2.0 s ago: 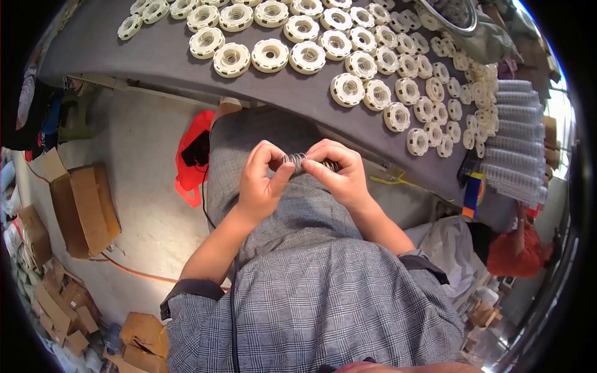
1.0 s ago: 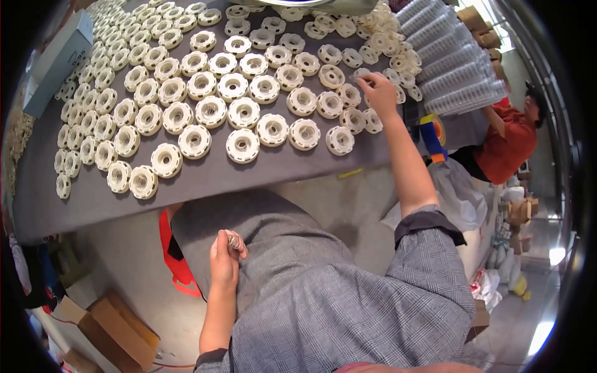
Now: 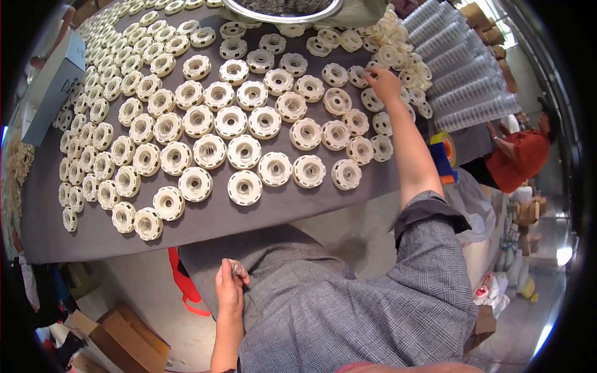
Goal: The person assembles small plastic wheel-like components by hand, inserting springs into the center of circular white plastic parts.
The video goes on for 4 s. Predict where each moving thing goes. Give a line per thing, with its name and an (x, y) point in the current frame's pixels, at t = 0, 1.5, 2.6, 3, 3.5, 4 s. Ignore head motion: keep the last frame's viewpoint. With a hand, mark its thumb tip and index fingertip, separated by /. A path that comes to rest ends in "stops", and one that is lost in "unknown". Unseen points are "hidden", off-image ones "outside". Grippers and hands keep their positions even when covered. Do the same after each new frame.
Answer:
bunch of metal coil springs: (237, 269) (244, 266) hidden hidden (263, 226) (249, 226)
left hand: (222, 259)/(237, 269) (234, 263)/(240, 264) (250, 236)/(239, 220) (248, 237)/(240, 223) (264, 231)/(252, 220) (252, 235)/(239, 220)
right hand: (364, 77)/(366, 74) (342, 93)/(346, 92) (345, 98)/(346, 95) (341, 102)/(342, 97) (255, 201)/(258, 210) (254, 225)/(253, 223)

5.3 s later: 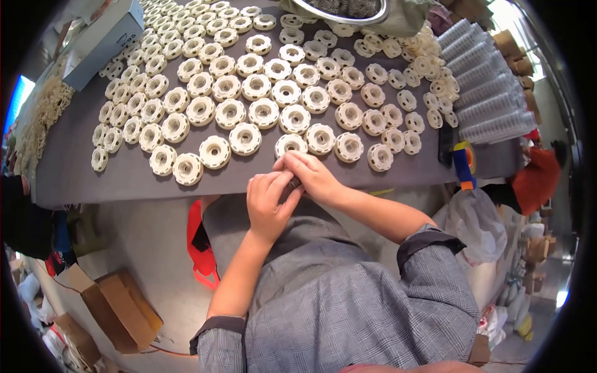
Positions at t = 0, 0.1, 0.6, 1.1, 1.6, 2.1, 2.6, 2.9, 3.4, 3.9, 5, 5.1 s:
bunch of metal coil springs: (295, 183) (294, 181) (281, 179) (285, 162) (295, 160) (286, 165) (278, 170) (273, 174) hidden hidden (355, 144) (350, 148)
left hand: (298, 188)/(290, 173) (298, 190)/(290, 179) (261, 180)/(259, 178) (288, 173)/(274, 151) (285, 168)/(276, 154) (275, 181)/(272, 169) (290, 176)/(280, 158) (274, 181)/(266, 167) (282, 189)/(275, 168) (263, 185)/(255, 171) (285, 95)/(284, 84) (301, 108)/(298, 95)
right hand: (288, 153)/(277, 167) (287, 154)/(278, 174) (276, 188)/(276, 183) (293, 161)/(288, 161) (289, 159)/(290, 150) (333, 69)/(336, 66) (287, 129)/(279, 136) (274, 165)/(268, 170) (279, 180)/(280, 169) (294, 83)/(291, 80) (350, 122)/(340, 124) (353, 123)/(337, 126)

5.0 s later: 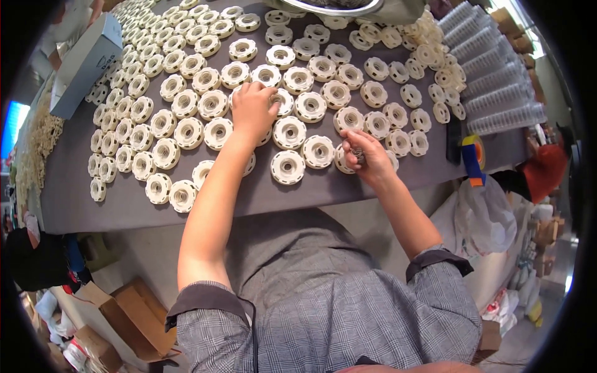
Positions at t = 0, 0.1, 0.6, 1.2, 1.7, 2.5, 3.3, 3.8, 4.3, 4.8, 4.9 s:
bunch of metal coil springs: (358, 155) (353, 159) (306, 184) (304, 204) (295, 212) hidden (315, 203) (309, 209) (308, 220) (300, 212) (304, 212)
left hand: (279, 105)/(277, 92) (297, 121)/(293, 106) (312, 194)/(305, 178) (300, 204)/(300, 207) (278, 203)/(296, 219) (284, 211)/(280, 203) (318, 209)/(314, 189) (313, 215)/(304, 203) (294, 209)/(302, 231) (283, 208)/(304, 214) (287, 209)/(306, 209)
right hand: (351, 131)/(341, 134) (354, 132)/(338, 136) (313, 165)/(295, 159) (307, 186)/(308, 193) (334, 158)/(325, 175) (416, 96)/(417, 94) (317, 173)/(306, 173) (315, 186)/(304, 191) (323, 187)/(313, 200) (310, 218)/(312, 207) (303, 224)/(308, 213)

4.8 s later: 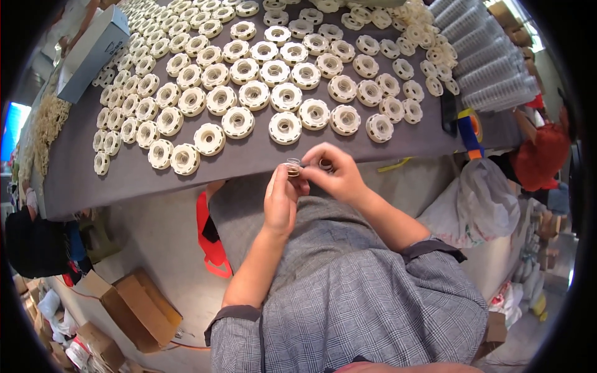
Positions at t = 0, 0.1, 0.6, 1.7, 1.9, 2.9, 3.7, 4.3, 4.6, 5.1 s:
left hand: (278, 165)/(298, 171) (282, 167)/(300, 167) (265, 169)/(267, 164) (252, 285)/(235, 268) outside/(249, 346) unknown
right hand: (304, 173)/(305, 161) (297, 180)/(302, 167) (412, 89)/(409, 89) outside (345, 33)/(337, 33) (331, 139)/(325, 135) stops

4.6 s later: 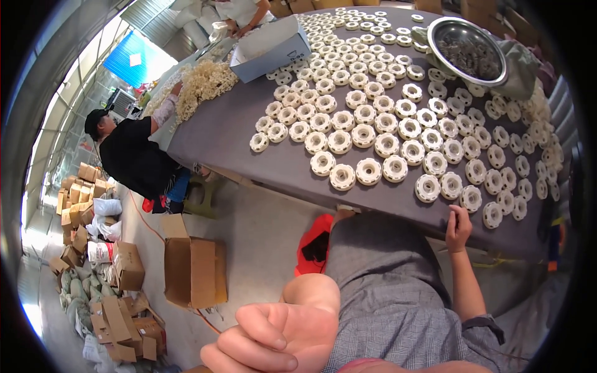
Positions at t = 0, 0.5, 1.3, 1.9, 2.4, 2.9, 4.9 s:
left hand: outside outside outside (356, 200)/(358, 202) (384, 197)/(378, 200) stops

